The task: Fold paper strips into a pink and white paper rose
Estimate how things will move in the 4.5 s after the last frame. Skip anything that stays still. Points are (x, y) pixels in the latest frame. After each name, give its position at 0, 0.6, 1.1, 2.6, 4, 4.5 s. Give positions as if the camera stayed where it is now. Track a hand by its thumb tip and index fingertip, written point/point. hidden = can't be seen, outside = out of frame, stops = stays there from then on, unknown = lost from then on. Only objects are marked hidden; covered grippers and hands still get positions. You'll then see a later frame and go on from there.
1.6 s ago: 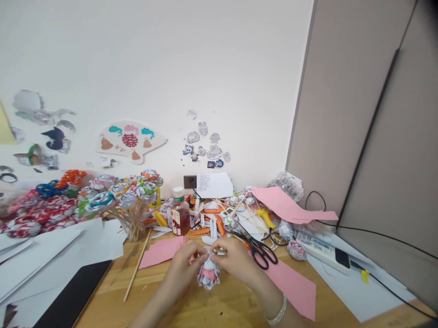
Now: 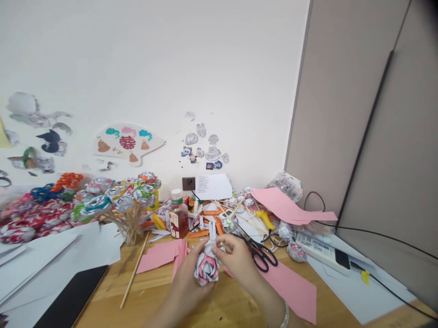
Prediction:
thin wooden stick: (229, 249) (226, 253) (228, 257) (242, 257) stops
left hand: (208, 276)/(208, 242) (207, 277)/(214, 247) (205, 266)/(207, 248) (211, 268)/(211, 251) (210, 269)/(212, 250) (210, 268)/(209, 247)
right hand: (213, 250)/(212, 247) (215, 252)/(210, 253) (212, 254)/(202, 253) (213, 253)/(208, 254) (212, 253)/(211, 255) (215, 251)/(209, 252)

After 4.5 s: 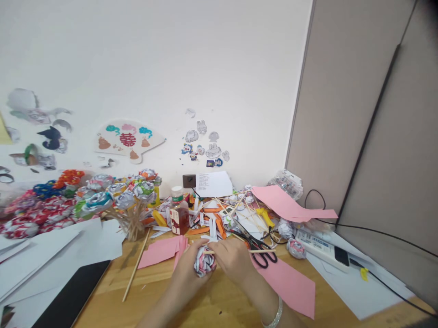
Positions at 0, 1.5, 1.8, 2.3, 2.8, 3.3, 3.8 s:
pink and white paper rose: (205, 261) (204, 262) (203, 264) (205, 265) (206, 267) (207, 269) (209, 270)
thin wooden stick: (240, 252) (228, 251) (229, 251) (227, 252) (229, 250) (228, 249) (227, 244)
left hand: (210, 264)/(209, 243) (211, 265)/(209, 248) (209, 269)/(208, 249) (210, 268)/(212, 250) (208, 270)/(212, 247) (208, 274)/(214, 251) (210, 280)/(211, 239)
right hand: (215, 247)/(209, 248) (213, 245)/(216, 254) (213, 247)/(215, 255) (213, 251)/(212, 251) (212, 252)/(214, 258) (211, 255)/(219, 259) (214, 243)/(215, 248)

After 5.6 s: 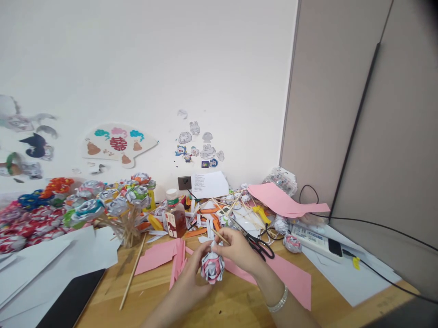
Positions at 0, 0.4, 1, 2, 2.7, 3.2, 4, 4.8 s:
pink and white paper rose: (212, 268) (211, 268) (212, 270) (211, 267) (210, 266) (210, 264) (205, 257) (201, 253)
thin wooden stick: (226, 241) (225, 242) (226, 241) (229, 247) (235, 247) (228, 246) (229, 243) (231, 247)
left hand: (209, 282)/(213, 243) (212, 276)/(214, 243) (211, 277)/(217, 252) (210, 274)/(216, 251) (210, 274)/(217, 252) (208, 272)/(216, 253) (207, 265)/(206, 245) (211, 263)/(203, 238)
right hand: (213, 250)/(215, 245) (212, 249)/(215, 245) (216, 252)/(217, 249) (215, 251)/(215, 252) (213, 249)/(215, 252) (219, 249)/(213, 250) (220, 247)/(209, 248) (215, 240)/(208, 242)

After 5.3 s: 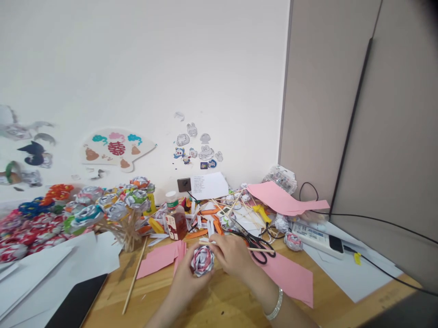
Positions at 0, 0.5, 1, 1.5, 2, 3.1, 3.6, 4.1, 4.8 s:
thin wooden stick: (237, 248) (240, 247) (238, 246) (233, 248) (236, 246) (227, 250) stops
left hand: (210, 268)/(206, 246) (211, 272)/(212, 248) (213, 271)/(212, 246) (210, 271)/(209, 244) (210, 270)/(215, 248) (209, 268)/(206, 245) (209, 266)/(205, 244) (211, 276)/(209, 249) (209, 272)/(206, 246)
right hand: (211, 245)/(210, 244) (212, 248)/(215, 252) (212, 249)/(211, 251) (211, 247)/(211, 240) (211, 247)/(210, 247) (210, 246)/(215, 260) (211, 252)/(208, 251) (208, 256)/(210, 255) (206, 253)/(206, 253)

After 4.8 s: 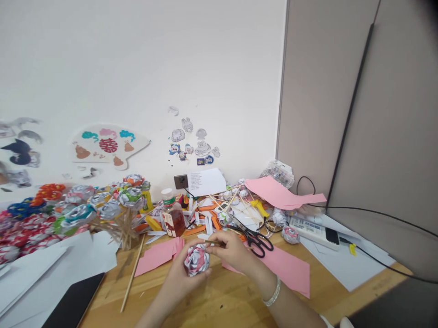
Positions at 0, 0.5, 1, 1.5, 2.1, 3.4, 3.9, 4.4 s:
pink and white paper rose: (196, 260) (193, 249) (192, 244) (196, 246) (187, 243) (200, 253) (202, 254) (203, 256)
thin wooden stick: (223, 244) (220, 232) (216, 244) (212, 257) (217, 258) (235, 243) (235, 244) (237, 246)
left hand: (206, 269)/(203, 243) (198, 254)/(196, 236) (196, 251)/(190, 227) (200, 254)/(194, 229) (197, 247)/(187, 231) (205, 261)/(201, 241) (206, 266)/(205, 241) (211, 264)/(208, 242)
right hand: (204, 250)/(203, 249) (217, 232)/(211, 227) (218, 238)/(208, 233) (206, 246)/(199, 241) (215, 263)/(213, 252) (211, 241)/(209, 244) (210, 242)/(207, 241) (211, 243)/(213, 248)

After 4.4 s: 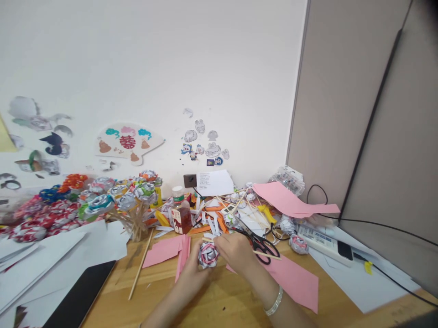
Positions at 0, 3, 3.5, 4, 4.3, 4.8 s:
thin wooden stick: (242, 249) (238, 243) (236, 246) (226, 237) (225, 246) (235, 250)
left hand: (216, 263)/(214, 241) (215, 263)/(215, 241) (215, 263)/(215, 242) (212, 258)/(202, 239) (213, 259)/(202, 238) (218, 265)/(212, 246)
right hand: (217, 242)/(219, 247) (217, 243)/(213, 241) (217, 245)/(213, 247) (221, 237)/(215, 233) (214, 243)/(205, 242) (216, 243)/(211, 242)

